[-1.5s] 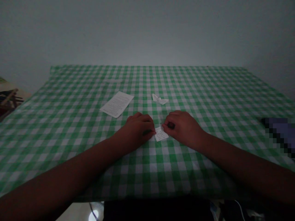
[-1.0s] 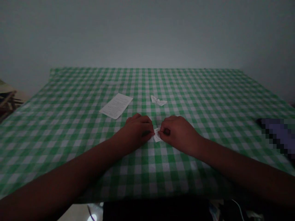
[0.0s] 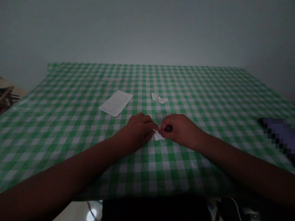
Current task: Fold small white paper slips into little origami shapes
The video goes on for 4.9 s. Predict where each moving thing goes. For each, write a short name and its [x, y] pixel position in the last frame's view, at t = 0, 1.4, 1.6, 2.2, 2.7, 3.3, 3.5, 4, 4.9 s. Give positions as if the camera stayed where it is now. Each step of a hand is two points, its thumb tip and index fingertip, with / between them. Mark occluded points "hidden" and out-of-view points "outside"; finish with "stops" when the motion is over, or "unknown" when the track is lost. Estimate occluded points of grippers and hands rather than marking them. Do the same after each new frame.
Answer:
small printed paper slip: [159, 134] [158, 129] [158, 130] [158, 127] [158, 127] [159, 127] [159, 129] [155, 131] [161, 131]
left hand: [153, 132]/[157, 133] [153, 130]/[157, 128] [153, 130]/[155, 130] [153, 131]/[156, 131] [154, 130]/[155, 131] [152, 131]/[154, 123] [153, 131]/[156, 120] [145, 132]/[157, 126] [154, 141]/[156, 137]
right hand: [161, 131]/[163, 133] [160, 132]/[160, 135] [159, 131]/[160, 134] [159, 136]/[162, 139] [159, 137]/[161, 141] [159, 131]/[163, 127] [161, 129]/[162, 127] [160, 139]/[157, 138] [170, 136]/[166, 131]

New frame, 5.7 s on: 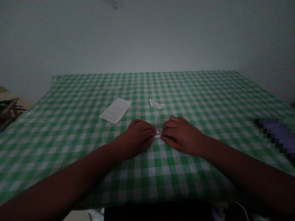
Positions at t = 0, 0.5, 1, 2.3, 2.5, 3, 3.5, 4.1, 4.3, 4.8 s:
left hand: [153, 138]/[157, 137] [150, 135]/[157, 124] [152, 135]/[156, 128] [151, 135]/[150, 130] [154, 135]/[152, 130] [154, 135]/[155, 134] [153, 136]/[156, 133] [156, 137]/[155, 136] stops
right hand: [162, 139]/[163, 140] [159, 134]/[162, 135] [160, 133]/[161, 134] [160, 132]/[162, 132] [159, 133]/[161, 133] [159, 134]/[157, 135] [158, 133]/[159, 138] [160, 138]/[158, 138] stops

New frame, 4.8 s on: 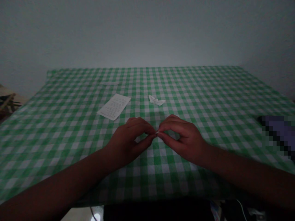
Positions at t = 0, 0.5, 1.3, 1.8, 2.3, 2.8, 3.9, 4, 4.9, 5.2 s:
small printed paper slip: [157, 133] [158, 136] [156, 133] [156, 133] [157, 134] [157, 136] [152, 133] stops
left hand: [154, 136]/[154, 137] [154, 139]/[156, 139] [153, 136]/[154, 135] [153, 137]/[154, 136] [154, 137]/[154, 136] [154, 137]/[154, 140] [149, 129]/[148, 133] [149, 129]/[149, 132] [146, 131]/[147, 129] [146, 130]/[147, 129]
right hand: [159, 137]/[157, 137] [160, 138]/[158, 139] [158, 137]/[157, 136] [158, 136]/[158, 138] [159, 137]/[159, 139] [159, 138]/[159, 140] [162, 137]/[155, 136] [160, 142]/[153, 137] [161, 145]/[154, 137] [166, 141]/[162, 136]

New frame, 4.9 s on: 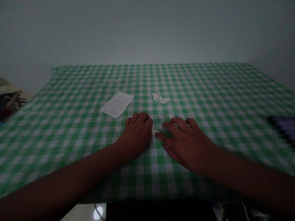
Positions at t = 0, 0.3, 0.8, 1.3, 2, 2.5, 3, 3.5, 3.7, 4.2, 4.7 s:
left hand: [149, 129]/[150, 127] [149, 128]/[150, 126] [150, 128]/[150, 127] [151, 131]/[152, 129] [154, 134]/[151, 133] stops
right hand: [164, 143]/[157, 135] [170, 139]/[165, 134] [164, 143]/[156, 134] [167, 134]/[162, 130] [166, 136]/[160, 129] [159, 131]/[160, 129] [160, 137]/[159, 127] [158, 136]/[159, 127] [160, 140]/[159, 127] [158, 140]/[159, 127] [160, 135]/[159, 127]

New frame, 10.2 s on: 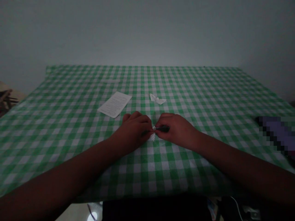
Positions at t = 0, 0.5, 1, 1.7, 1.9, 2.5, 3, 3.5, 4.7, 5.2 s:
right hand: [156, 132]/[156, 131] [156, 132]/[158, 131] [156, 130]/[157, 131] [156, 128]/[159, 129] [157, 125]/[159, 126] [156, 126]/[159, 129] [157, 127]/[159, 131] [156, 130]/[159, 132] [158, 125]/[160, 128] [159, 128]/[160, 129]

